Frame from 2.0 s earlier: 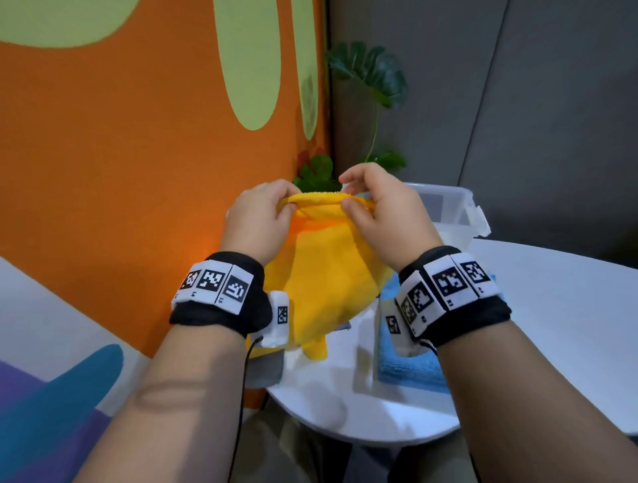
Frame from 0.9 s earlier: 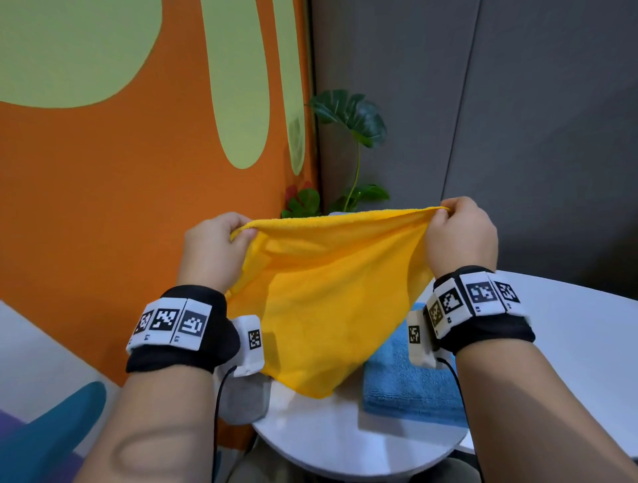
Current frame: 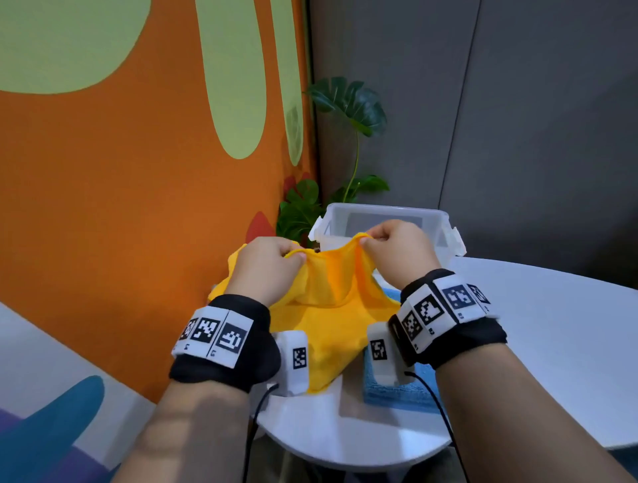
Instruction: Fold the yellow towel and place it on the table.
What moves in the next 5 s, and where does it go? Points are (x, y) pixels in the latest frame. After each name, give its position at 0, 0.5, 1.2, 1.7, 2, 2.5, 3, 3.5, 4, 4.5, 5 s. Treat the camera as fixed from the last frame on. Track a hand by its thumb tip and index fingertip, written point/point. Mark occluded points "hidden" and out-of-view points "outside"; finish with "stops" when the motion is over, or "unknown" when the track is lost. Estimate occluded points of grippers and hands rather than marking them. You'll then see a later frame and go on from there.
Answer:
yellow towel: (329, 309) (333, 311) (335, 301) (337, 298) (338, 297) (324, 298) (327, 311) (312, 295) (296, 245) (303, 217) (305, 216)
left hand: (302, 248)/(301, 258) (315, 252)/(317, 234) (321, 252)/(335, 241) (335, 211)/(338, 206) (308, 242)/(313, 240) (257, 190)/(274, 190) (333, 217)/(327, 184) (317, 178)/(326, 179) (303, 100)/(318, 96) (299, 50)/(315, 42) (206, 77)/(208, 77)
right hand: (364, 233)/(363, 238) (323, 251)/(330, 240) (355, 226)/(338, 221) (357, 205)/(342, 198) (372, 192)/(359, 185) (406, 185)/(403, 173) (350, 201)/(360, 185) (334, 217)/(341, 209) (332, 216)/(331, 202) (338, 235)/(343, 241) (397, 231)/(402, 249)

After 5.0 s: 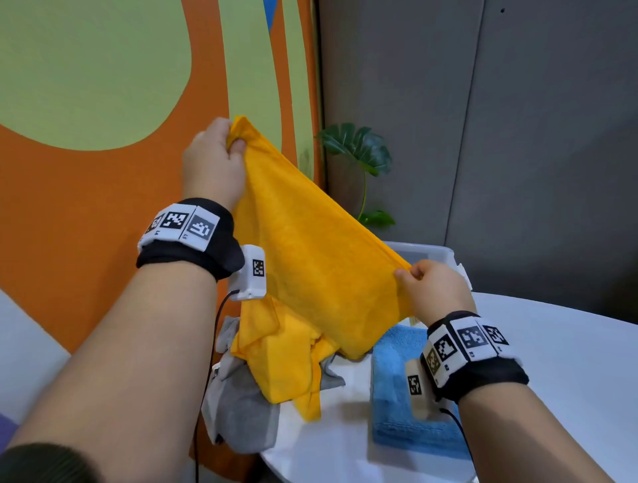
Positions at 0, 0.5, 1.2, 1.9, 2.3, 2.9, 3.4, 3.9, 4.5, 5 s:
yellow towel: (317, 254) (315, 267) (321, 275) (345, 315) (344, 324) (359, 322) (368, 313) (367, 318) (372, 315) (378, 318)
left hand: (236, 136)/(237, 135) (220, 163)/(221, 170) (211, 187)/(210, 200) (317, 255)/(306, 258) (345, 262)/(340, 278) (339, 282)/(343, 258) (339, 296)/(338, 281) (345, 301)/(356, 280) (353, 297)/(354, 274) (351, 308)/(364, 288)
right hand: (403, 269)/(408, 286) (419, 263)/(423, 272) (439, 256)/(436, 260) (378, 261)/(390, 258) (352, 270)/(359, 262) (364, 265)/(354, 257) (387, 254)/(375, 241) (385, 256)/(376, 244) (390, 255)/(380, 244) (396, 256)/(387, 245)

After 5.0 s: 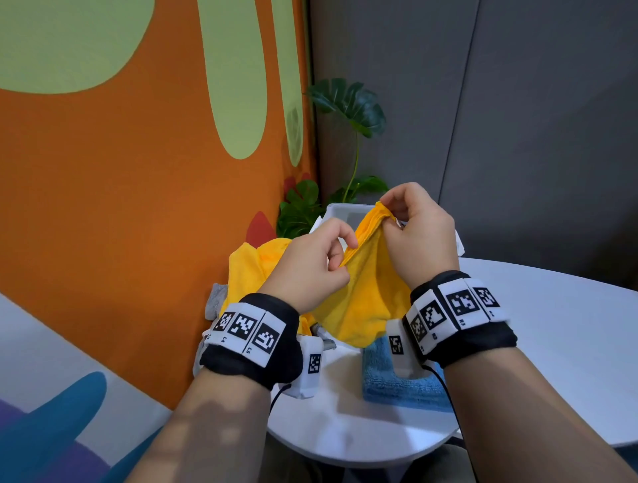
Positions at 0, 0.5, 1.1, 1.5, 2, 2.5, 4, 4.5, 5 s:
yellow towel: (369, 281) (377, 280) (389, 274) (379, 269) (395, 270) (425, 308) (440, 340) (439, 338) (433, 333)
left hand: (342, 270)/(354, 250) (360, 279)/(357, 264) (356, 289)/(359, 278) (330, 256)/(314, 245) (335, 235)/(311, 217) (359, 244)/(373, 244) (390, 353)/(388, 323) (380, 362)/(384, 323) (372, 368)/(369, 319)
right hand: (389, 216)/(380, 203) (401, 217)/(392, 206) (416, 212)/(408, 200) (439, 210)/(441, 201) (453, 226)/(438, 214) (478, 262)/(459, 236) (487, 325)/(482, 318) (392, 364)/(434, 318) (403, 375)/(464, 324)

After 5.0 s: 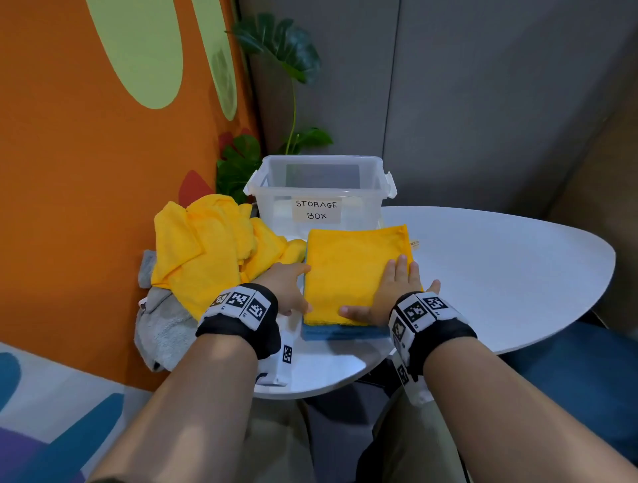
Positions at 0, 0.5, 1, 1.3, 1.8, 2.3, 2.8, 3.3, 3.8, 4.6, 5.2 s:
yellow towel: (202, 255) (202, 255) (214, 263) (211, 260) (205, 231) (195, 189) (232, 242) (237, 239) (239, 237) (262, 212) (265, 196)
left hand: (311, 309)/(309, 266) (241, 250)/(240, 235) (191, 244)/(185, 247) (200, 220)/(197, 236) (199, 159)/(207, 160) (17, 40)/(33, 42) (179, 167)/(168, 167) (245, 192)/(253, 204) (230, 198)/(262, 188) (242, 205)/(243, 202) (193, 157)/(193, 160)
right hand: (339, 311)/(394, 259) (288, 266)/(324, 244) (254, 264)/(278, 248) (238, 240)/(248, 213) (242, 214)/(248, 212) (305, 182)/(304, 203) (287, 191)/(292, 191) (261, 178)/(265, 174) (249, 176)/(255, 169) (298, 117)/(284, 104) (324, 114)/(312, 101)

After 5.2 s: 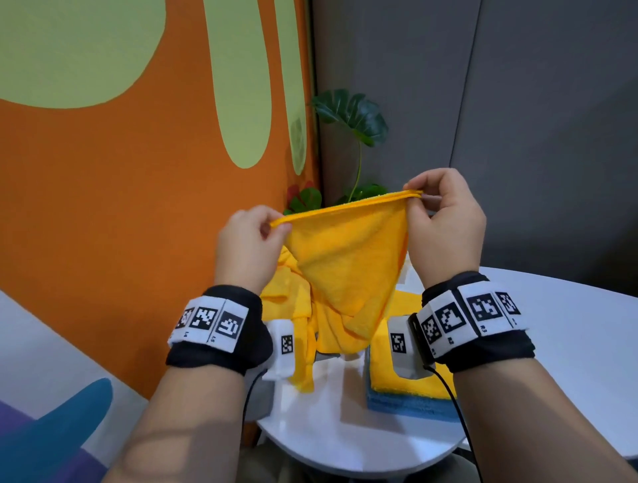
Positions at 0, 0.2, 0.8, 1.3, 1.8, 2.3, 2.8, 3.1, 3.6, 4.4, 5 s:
yellow towel: (354, 264) (345, 242) (334, 254) (319, 295) (302, 248) (290, 225) (316, 246) (332, 302) (353, 297) (366, 295) (401, 300)
left hand: (288, 222)/(288, 224) (275, 154)/(279, 156) (297, 188)/(279, 153) (303, 196)/(312, 200) (267, 107)/(280, 115) (183, 87)/(194, 84) (185, 169)/(184, 168) (230, 234)/(235, 232) (342, 245)/(338, 249) (324, 266)/(328, 242) (348, 280)/(341, 275)
right hand: (416, 194)/(409, 184) (422, 188)/(422, 182) (388, 181)/(370, 165) (339, 240)/(340, 231) (331, 272)/(335, 276) (387, 248)/(389, 259) (431, 210)/(438, 221) (407, 252)/(413, 266) (360, 241)/(364, 247) (369, 230)/(357, 227) (453, 229)/(445, 228)

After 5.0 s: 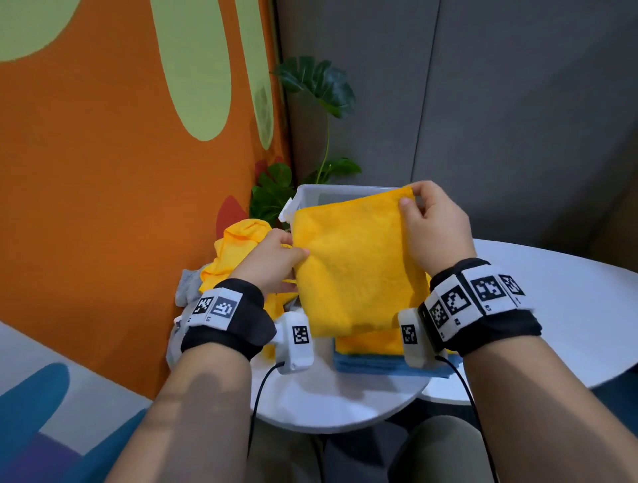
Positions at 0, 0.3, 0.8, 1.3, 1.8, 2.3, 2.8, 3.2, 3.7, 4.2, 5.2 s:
yellow towel: (359, 264) (377, 300) (381, 305) (390, 299) (398, 286) (394, 302) (384, 306) (392, 300) stops
yellow towel: (237, 254) (237, 254) (237, 254) (237, 254) (237, 254) (237, 254) (237, 254) (237, 254) (237, 254) (257, 285) (258, 267)
left hand: (310, 249)/(303, 245) (338, 266)/(322, 254) (335, 287)/(331, 294) (343, 296)/(343, 277) (354, 287)/(347, 272) (352, 301)/(339, 286) (348, 291)/(355, 271) (356, 314)/(351, 285) (293, 276)/(296, 266) (243, 276)/(236, 270) (246, 190)/(257, 195)
right hand: (408, 193)/(401, 193) (418, 240)/(426, 252) (404, 291)/(423, 305) (427, 273)/(435, 281) (444, 276)/(447, 281) (452, 292)/(455, 286) (390, 279)/(409, 262) (369, 326)/(420, 286) (338, 285)/(372, 271) (287, 284)/(312, 271) (283, 246)/(283, 241)

